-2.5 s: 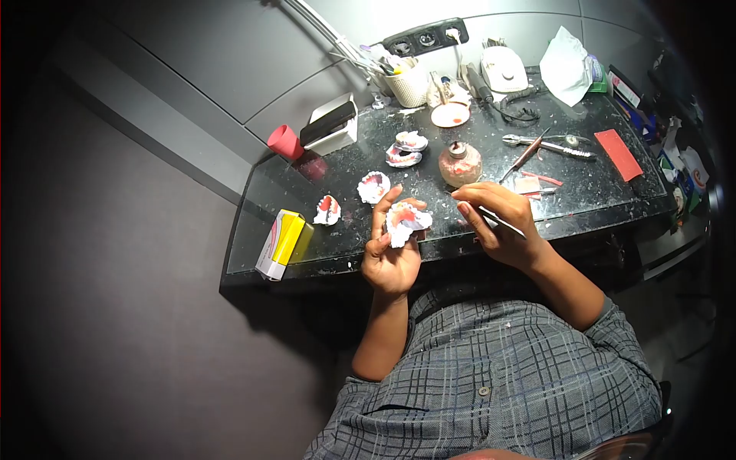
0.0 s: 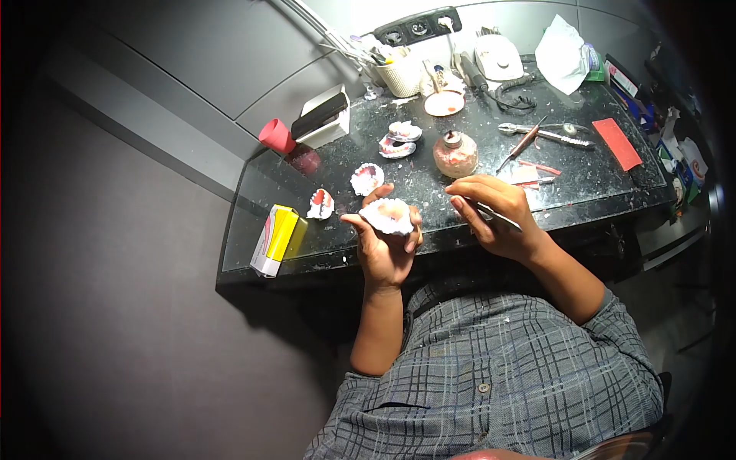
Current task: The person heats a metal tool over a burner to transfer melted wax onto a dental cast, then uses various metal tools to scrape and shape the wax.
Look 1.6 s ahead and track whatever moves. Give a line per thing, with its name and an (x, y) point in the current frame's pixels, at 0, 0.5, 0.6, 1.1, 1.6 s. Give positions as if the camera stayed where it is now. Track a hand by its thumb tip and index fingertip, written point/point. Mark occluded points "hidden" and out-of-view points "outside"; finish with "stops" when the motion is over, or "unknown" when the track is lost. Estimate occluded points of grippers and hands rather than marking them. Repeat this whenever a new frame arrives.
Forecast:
left hand: (337, 215)/(387, 183) (355, 210)/(371, 171) (359, 214)/(372, 171) (361, 225)/(375, 172) (361, 230)/(381, 176)

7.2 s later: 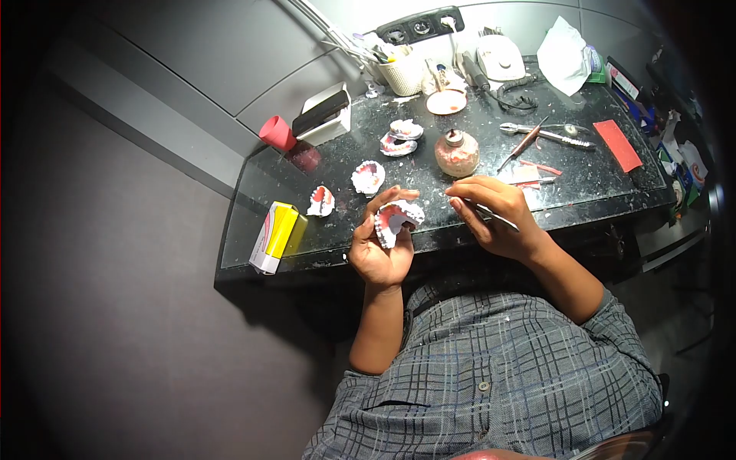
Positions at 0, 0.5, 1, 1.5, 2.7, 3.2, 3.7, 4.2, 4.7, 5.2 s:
white dental cast with pink wax: (397, 220) (397, 221) (400, 218) (397, 221) (404, 201) (414, 216) (418, 216) stops
flat steel wax knife: hidden hidden (485, 210) (485, 210) (488, 209) (491, 236) (501, 225) (485, 238) (485, 244) (486, 246)
left hand: (363, 217)/(388, 186) (371, 215)/(391, 191) (389, 218)/(391, 195) (361, 217)/(396, 182) (368, 195)/(401, 180) (385, 186)/(424, 192) (393, 185)/(429, 200) (398, 183)/(422, 209) stops

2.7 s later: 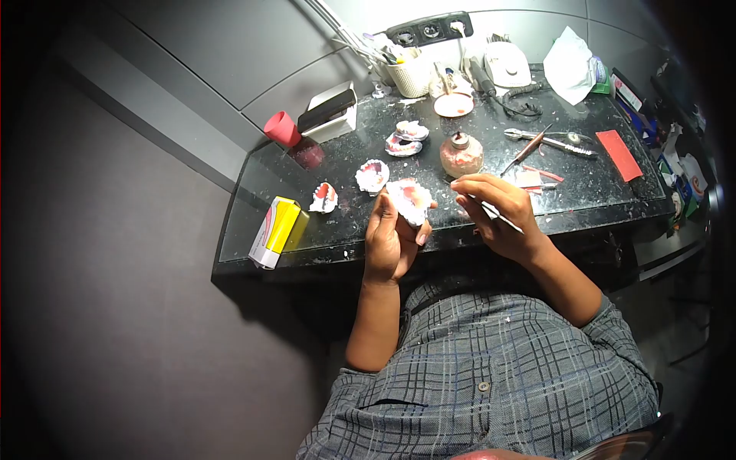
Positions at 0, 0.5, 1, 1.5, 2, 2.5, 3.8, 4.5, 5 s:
white dental cast with pink wax: (408, 200) (417, 215) (422, 215) (422, 216) (423, 216) (423, 215) (419, 208) stops
flat steel wax knife: (492, 210) (494, 237) (504, 227) (488, 240) (488, 245) (488, 247) (484, 234) (485, 230) (481, 238)
left hand: (373, 192)/(406, 180) (391, 185)/(428, 193) (399, 184)/(433, 200) (403, 182)/(426, 209) (405, 183)/(425, 208) (405, 185)/(422, 208) (395, 183)/(417, 194) stops
right hand: (464, 197)/(459, 186) (455, 225)/(450, 211) (463, 214)/(462, 198) (462, 234)/(444, 220) (457, 231)/(444, 217) (458, 233)/(447, 217) (453, 220)/(452, 209) (456, 218)/(451, 208) (455, 228)/(444, 213)

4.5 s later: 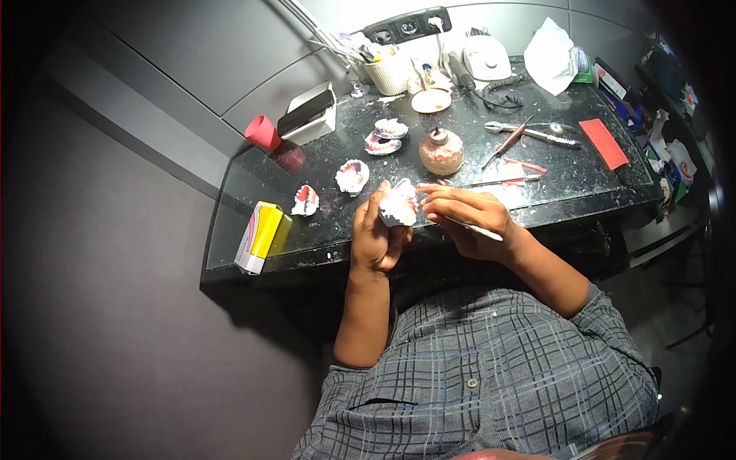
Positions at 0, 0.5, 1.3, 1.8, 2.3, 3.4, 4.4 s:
white dental cast with pink wax: (399, 204) (399, 206) (399, 203) (398, 203) (396, 204) (386, 186) (373, 188)
flat steel wax knife: (467, 225) (464, 234) (460, 237) (459, 234) (465, 231) (496, 201) (493, 193)
left hand: (374, 183)/(396, 191) (376, 184)/(395, 191) (376, 182)/(396, 188) (374, 180)/(397, 186) (375, 179)/(395, 190) (367, 188)/(369, 169) (366, 219)/(341, 181)
right hand: (437, 214)/(431, 205) (436, 224)/(424, 210) (435, 222)/(425, 205) (433, 222)/(424, 205) (440, 220)/(428, 204) (462, 178)/(456, 169) (464, 177)/(456, 166)

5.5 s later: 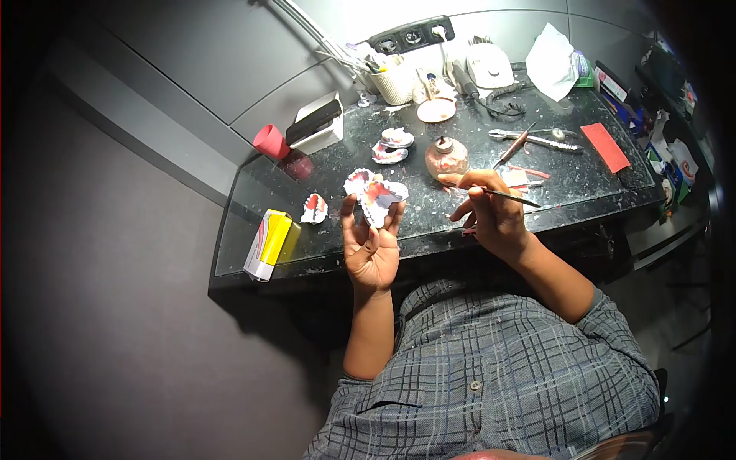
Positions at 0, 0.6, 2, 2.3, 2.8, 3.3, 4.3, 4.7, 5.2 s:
white dental cast with pink wax: (379, 199) (374, 196) (343, 172) (366, 133) (396, 148) (403, 156) (404, 157) (410, 155) (348, 135)
flat steel wax knife: (497, 193) (498, 197) (469, 170) (478, 169) (480, 170) stops
left hand: (373, 228)/(351, 190) (355, 222)/(355, 191) (318, 186)/(337, 161) (353, 138)/(362, 116) (394, 164)/(390, 122) (401, 178)/(399, 131) (401, 183)/(401, 133) (407, 166)/(409, 134) (317, 131)/(351, 127)
right hand: (473, 187)/(459, 182) (465, 178)/(452, 168) (466, 180)/(472, 198) (476, 178)/(477, 193) (483, 176)/(469, 176) (479, 176)/(466, 181) (478, 180)/(481, 198) (479, 177)/(480, 198) (477, 176)/(469, 191)

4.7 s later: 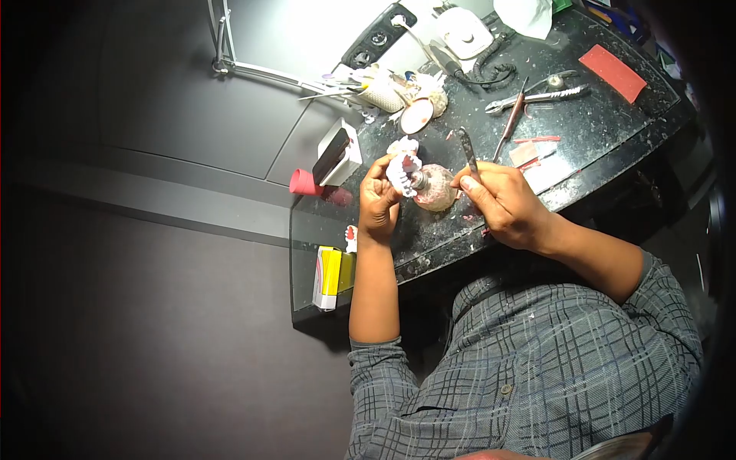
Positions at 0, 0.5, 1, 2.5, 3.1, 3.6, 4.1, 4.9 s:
white dental cast with pink wax: (404, 174) (351, 169) (357, 173) (374, 177) (358, 180) (377, 192) (395, 176) (390, 177)
flat steel wax knife: (474, 169) (474, 172) (475, 172) (476, 173) (481, 169) (504, 176) stops
wax carver with reddish-brown handle: (513, 118) (513, 118) (513, 118) (513, 118) (513, 118) (513, 126) (443, 76) (445, 89)
left hand: (400, 189)/(399, 150) (322, 178)/(352, 159) (324, 184)/(357, 161) (356, 185)/(366, 159) (322, 182)/(362, 172) (345, 176)/(378, 182) (365, 164)/(409, 157) (353, 173)/(388, 151)
right hand: (467, 179)/(479, 197) (464, 180)/(465, 194) (463, 179)/(463, 191) (465, 184)/(470, 195) (467, 147)/(468, 179) (507, 116)/(516, 113) (434, 67)/(432, 40) (441, 91)/(440, 80)

